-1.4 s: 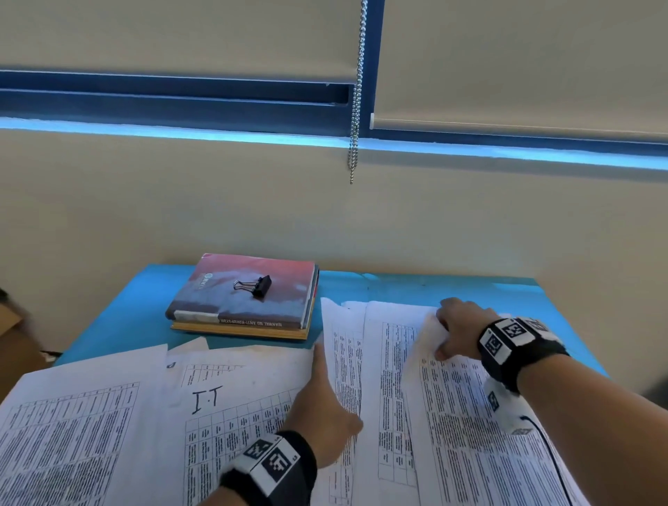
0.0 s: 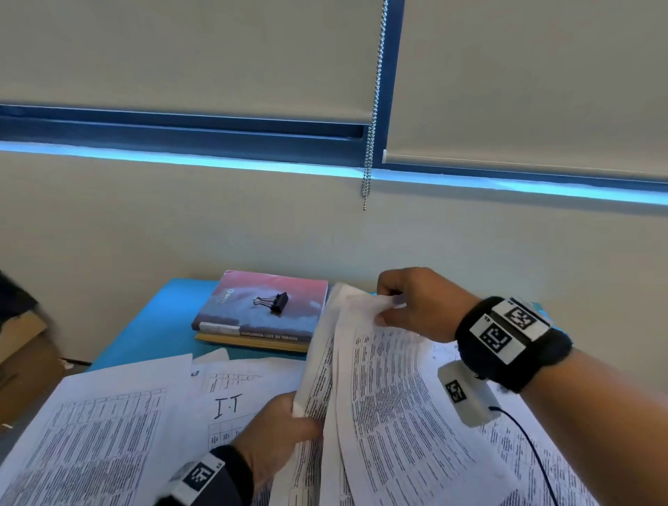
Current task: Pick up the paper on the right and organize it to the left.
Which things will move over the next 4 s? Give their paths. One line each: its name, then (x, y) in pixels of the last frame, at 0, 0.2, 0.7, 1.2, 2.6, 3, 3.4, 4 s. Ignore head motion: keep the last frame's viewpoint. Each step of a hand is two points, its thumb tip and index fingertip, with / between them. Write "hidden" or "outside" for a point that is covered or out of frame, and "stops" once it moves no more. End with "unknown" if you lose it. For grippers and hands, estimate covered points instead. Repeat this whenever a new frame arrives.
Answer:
stack of printed papers: (391, 412) (360, 408) (277, 362) (247, 398) (198, 395) (168, 433) stops
loose printed sheets: hidden hidden hidden outside outside (500, 472) (508, 478) (554, 442)
left hand: (333, 428)/(342, 413) (322, 402)/(323, 387) (212, 405)/(232, 347) (168, 401)/(183, 368) (150, 394)/(152, 375) (135, 466)/(140, 440) (132, 465)/(143, 450) (134, 466)/(142, 460)
right hand: (376, 318)/(394, 308) (356, 304)/(372, 295) (365, 295)/(377, 267) (333, 358)/(326, 326) (312, 392)/(312, 364) (494, 415)/(504, 372) (499, 417)/(511, 387) (562, 330)/(551, 338)

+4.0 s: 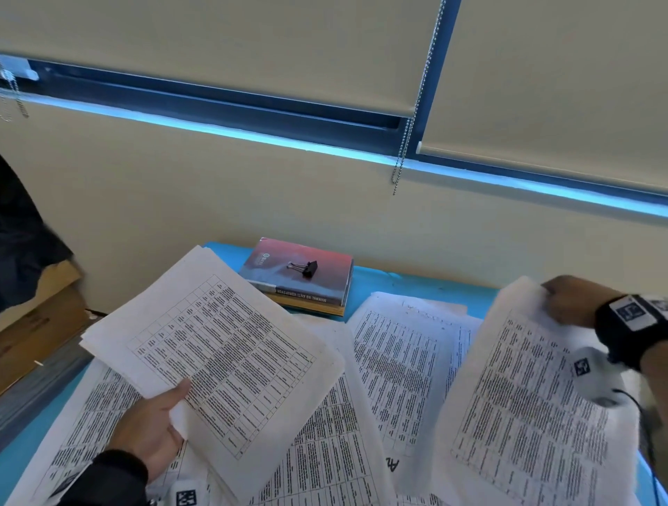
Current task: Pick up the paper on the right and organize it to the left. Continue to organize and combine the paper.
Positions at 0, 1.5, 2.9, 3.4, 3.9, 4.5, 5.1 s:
stack of printed papers: (219, 363) (225, 367) (222, 366) (223, 363) (238, 364) (271, 338) (283, 325)
loose printed sheets: (538, 402) (405, 405) (467, 409) (458, 392) (449, 372) (379, 324) (322, 312)
left hand: (195, 381)/(201, 378) (195, 382)/(202, 367) (193, 384)/(197, 365) (198, 385)/(204, 364) (205, 383)/(208, 363) (277, 315)/(287, 310) (270, 334)/(269, 311)
right hand: (557, 309)/(546, 315) (391, 346)/(404, 322) (456, 354)/(459, 347) (444, 327)/(447, 319) (470, 292)/(455, 279) (380, 204)/(369, 194) (350, 199)/(346, 180)

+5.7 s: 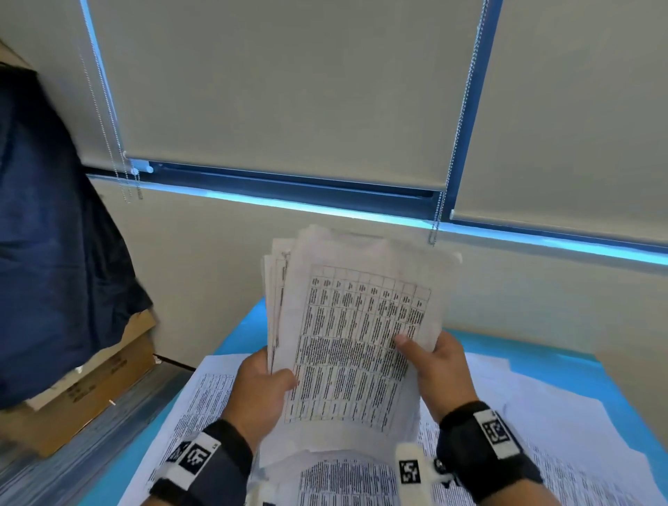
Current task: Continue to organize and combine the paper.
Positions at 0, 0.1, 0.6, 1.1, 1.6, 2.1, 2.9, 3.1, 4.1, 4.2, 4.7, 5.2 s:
stack of printed papers: (353, 349) (353, 343) (344, 372) (343, 360) (338, 370) (307, 363) (279, 405) (281, 403) (284, 404) stops
loose printed sheets marked IT: (569, 464) (569, 464) (569, 464) (569, 464) (569, 464) (569, 464) (559, 496) (555, 503) (472, 482) (474, 481) (498, 471) (497, 468)
left hand: (300, 378)/(307, 358) (297, 366)/(302, 342) (296, 353)/(297, 330) (298, 345)/(302, 325) (302, 371)/(299, 354) (267, 371)/(273, 367) (246, 420)/(248, 418) (252, 418)/(261, 416) (253, 418)/(260, 420) (253, 418)/(261, 419) (256, 417)/(266, 421) (257, 417)/(267, 419)
right hand: (399, 338)/(396, 329) (398, 333)/(399, 317) (400, 335)/(398, 309) (388, 346)/(388, 322) (377, 358)/(378, 339) (395, 363)/(403, 356) (528, 446)/(561, 434) (543, 451)/(558, 424) (434, 434)/(440, 404) (436, 431)/(442, 408) (460, 420)/(465, 391) (456, 430)/(464, 393)

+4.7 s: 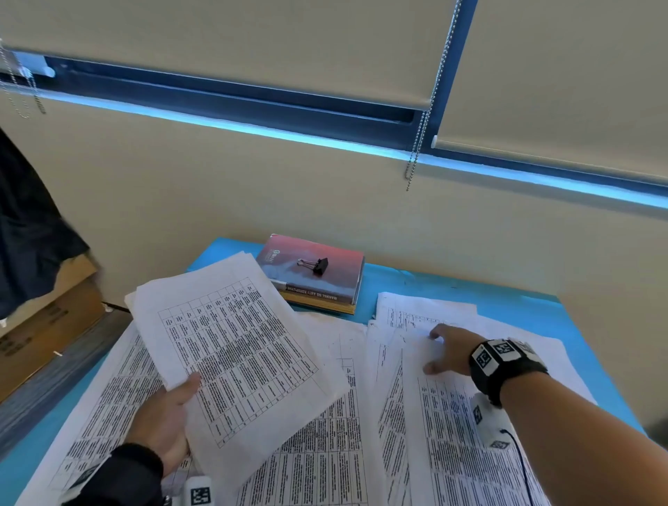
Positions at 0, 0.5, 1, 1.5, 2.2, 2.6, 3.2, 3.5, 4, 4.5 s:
stack of printed papers: (236, 362) (237, 361) (238, 364) (237, 366) (239, 364) (245, 364) (286, 327) (263, 331) (317, 327) (302, 297)
loose printed sheets marked IT: (464, 423) (464, 421) (470, 426) (504, 422) (478, 404) (475, 397) (412, 341) (406, 348) (354, 352) (315, 311)
left hand: (200, 376)/(213, 379) (200, 376)/(214, 377) (199, 376)/(211, 374) (199, 374)/(210, 372) (200, 373)/(208, 373) (208, 377)/(217, 369) (295, 316)/(295, 333) (279, 323)/(299, 321) (291, 337)/(287, 316) (252, 320)/(258, 307)
right hand: (426, 366)/(432, 336) (421, 375)/(431, 338) (433, 364)/(433, 341) (465, 357)/(476, 354) (461, 350)/(455, 334) (465, 319)/(447, 310) (409, 221)/(399, 191) (395, 204)/(389, 194) (335, 223)/(382, 205) (402, 263)/(417, 224)

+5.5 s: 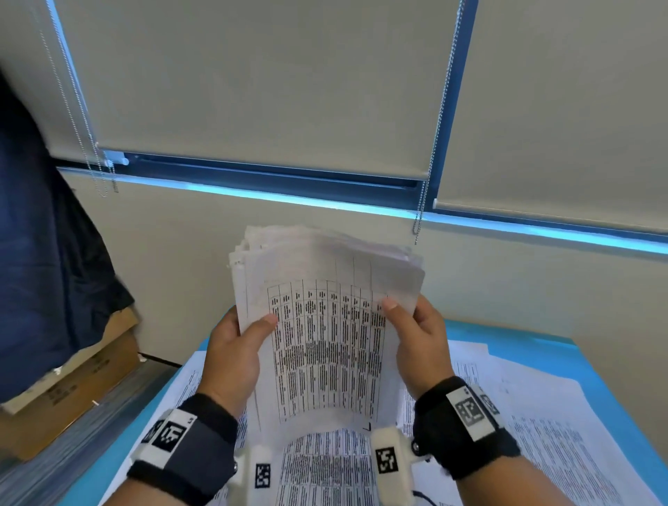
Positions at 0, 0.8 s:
stack of printed papers: (327, 339) (323, 374)
left hand: (272, 316)/(274, 300) (262, 319)/(226, 271)
right hand: (383, 301)/(378, 293) (379, 321)/(388, 279)

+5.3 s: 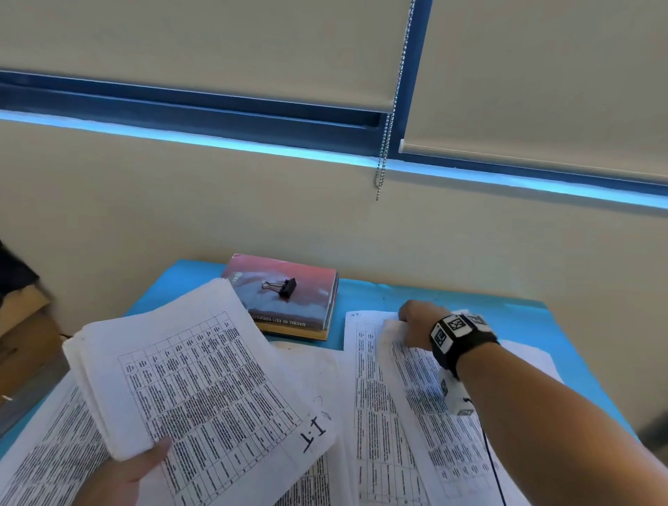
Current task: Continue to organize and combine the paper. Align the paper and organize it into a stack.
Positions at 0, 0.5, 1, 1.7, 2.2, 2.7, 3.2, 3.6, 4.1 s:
stack of printed papers: hidden (203, 406) (200, 406) (202, 406) (200, 408) (205, 409) (202, 357) (206, 366) (250, 380)
loose printed sheets marked IT: (444, 412) (471, 437) (579, 486) (523, 466) (507, 462) (440, 401) (306, 366) (316, 382) (321, 384)
right hand: (399, 332)/(410, 332) (473, 350)/(474, 347) (569, 430)/(564, 413) (472, 390)/(463, 383) (457, 366)/(446, 361) (432, 299)/(421, 287) (339, 258)/(331, 186) (340, 249)/(334, 236) (331, 256)/(354, 254)

